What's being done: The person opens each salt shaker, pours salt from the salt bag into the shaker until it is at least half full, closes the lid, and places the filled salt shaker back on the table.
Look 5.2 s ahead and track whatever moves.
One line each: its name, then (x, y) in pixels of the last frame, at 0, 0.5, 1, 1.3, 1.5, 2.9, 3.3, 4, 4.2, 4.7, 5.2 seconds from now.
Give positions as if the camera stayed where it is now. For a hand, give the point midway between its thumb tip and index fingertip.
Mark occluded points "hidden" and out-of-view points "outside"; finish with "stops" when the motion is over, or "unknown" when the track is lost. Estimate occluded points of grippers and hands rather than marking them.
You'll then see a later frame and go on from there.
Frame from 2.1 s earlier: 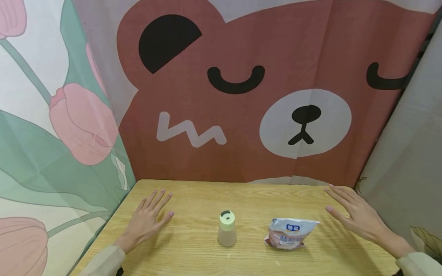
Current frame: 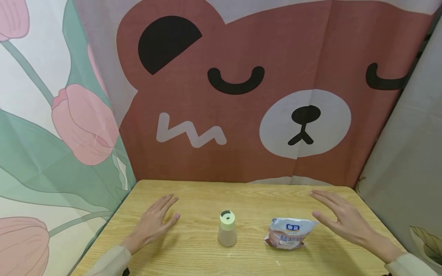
right hand: (314, 205) (309, 206) (303, 207) (299, 207) (296, 208) (274, 218) (263, 219) (247, 222) (245, 222) (241, 222) (240, 219)

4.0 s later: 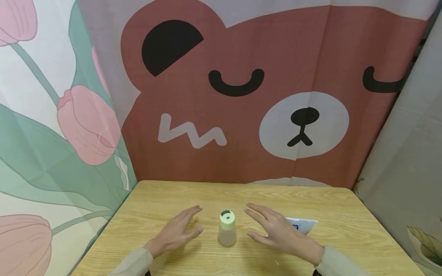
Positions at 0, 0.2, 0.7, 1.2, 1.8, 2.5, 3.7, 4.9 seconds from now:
pale green shaker lid: (227, 219) (227, 219) (227, 219) (227, 219) (227, 219) (229, 219) (232, 221) (237, 221)
left hand: (203, 219) (205, 220) (211, 221) (217, 223) (226, 225) (234, 228) (239, 228) (243, 236)
right hand: (247, 221) (245, 221) (241, 221) (239, 218) (234, 218) (232, 222) (230, 222) (240, 220)

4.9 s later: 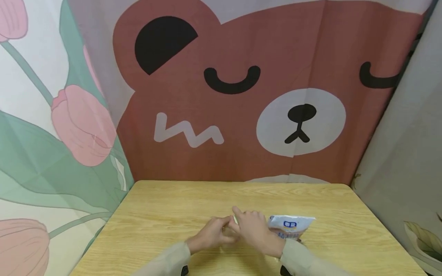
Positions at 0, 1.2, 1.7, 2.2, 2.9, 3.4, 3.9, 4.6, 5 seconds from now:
left hand: (241, 235) (245, 235) (245, 246) (250, 235) (244, 230) (242, 232) stops
right hand: (237, 219) (240, 223) (239, 229) (237, 223) (233, 221) stops

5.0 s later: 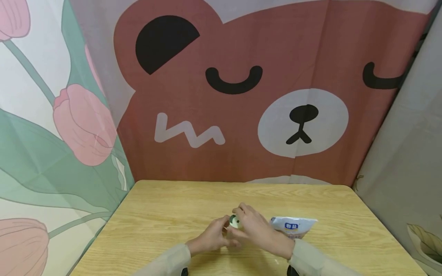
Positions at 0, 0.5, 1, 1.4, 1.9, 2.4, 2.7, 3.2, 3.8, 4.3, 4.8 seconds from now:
right hand: (232, 221) (231, 222) (233, 222) (233, 221) (232, 222) (231, 224) (231, 222) (233, 222) (233, 223) (237, 219) (242, 223)

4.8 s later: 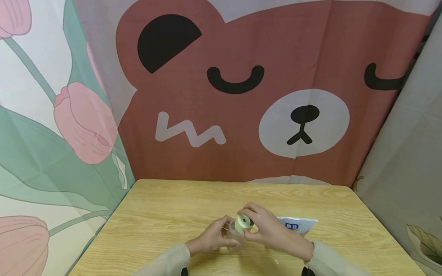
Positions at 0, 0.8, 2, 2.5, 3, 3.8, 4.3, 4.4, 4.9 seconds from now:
pale green shaker lid: (243, 223) (248, 234) (253, 257) (254, 259) (255, 260) stops
right hand: (242, 223) (246, 236) (251, 258) (251, 260) (252, 263) (254, 265) (252, 262) (251, 260) (252, 253)

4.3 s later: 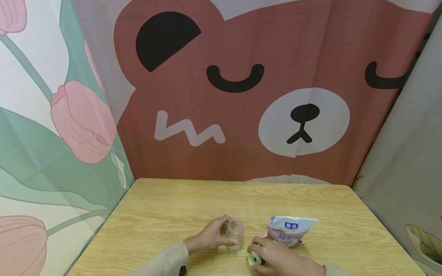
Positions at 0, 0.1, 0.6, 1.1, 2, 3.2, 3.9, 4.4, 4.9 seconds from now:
right hand: (251, 262) (250, 259) (251, 253) (253, 251) (263, 243) (290, 219) (303, 217) (302, 216) (294, 223)

